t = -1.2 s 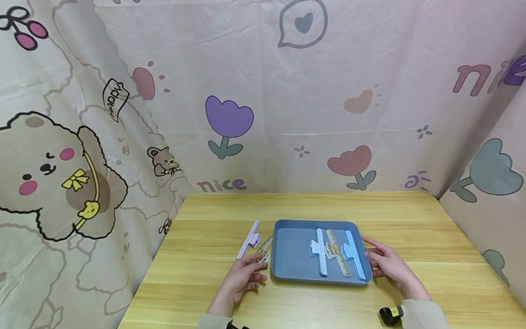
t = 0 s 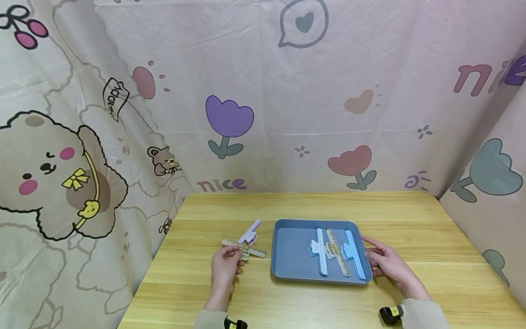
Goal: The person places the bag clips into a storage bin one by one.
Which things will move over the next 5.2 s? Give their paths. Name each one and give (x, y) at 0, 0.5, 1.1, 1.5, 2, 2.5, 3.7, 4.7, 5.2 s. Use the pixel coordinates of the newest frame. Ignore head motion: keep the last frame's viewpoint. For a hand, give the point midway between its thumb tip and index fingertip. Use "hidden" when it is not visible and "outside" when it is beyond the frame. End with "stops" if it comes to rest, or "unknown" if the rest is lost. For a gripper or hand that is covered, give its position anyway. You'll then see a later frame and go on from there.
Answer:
translucent yellow bag clip: (244, 249) (242, 247) (244, 244) (246, 241) (254, 238) (271, 239) (297, 242) (304, 250) (304, 250)
left hand: (235, 254) (229, 253) (227, 249) (228, 244) (237, 239) (255, 236) (285, 236) (294, 242) (284, 238)

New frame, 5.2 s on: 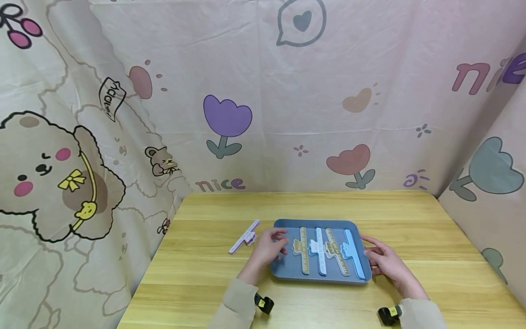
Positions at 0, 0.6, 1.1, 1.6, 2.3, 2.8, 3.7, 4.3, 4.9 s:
lavender bag clip: (245, 237) (245, 237) (245, 237) (247, 234) (244, 233) (237, 235) (239, 233) (243, 228) (250, 227)
left hand: (283, 238) (255, 238) (248, 241) (246, 239) (244, 240) (234, 242) (230, 237) (230, 233) (235, 228)

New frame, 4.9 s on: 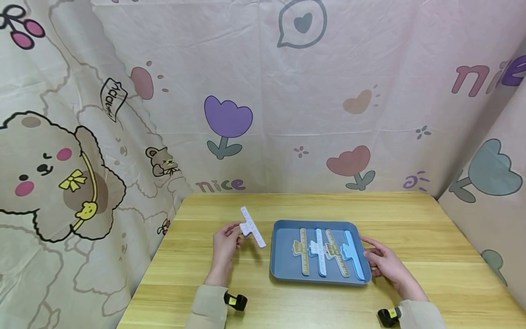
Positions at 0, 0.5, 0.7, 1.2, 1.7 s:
lavender bag clip: (251, 228) (269, 234) (276, 237) (283, 244) (284, 248)
left hand: (235, 229) (252, 231) (260, 235) (270, 241) (272, 244)

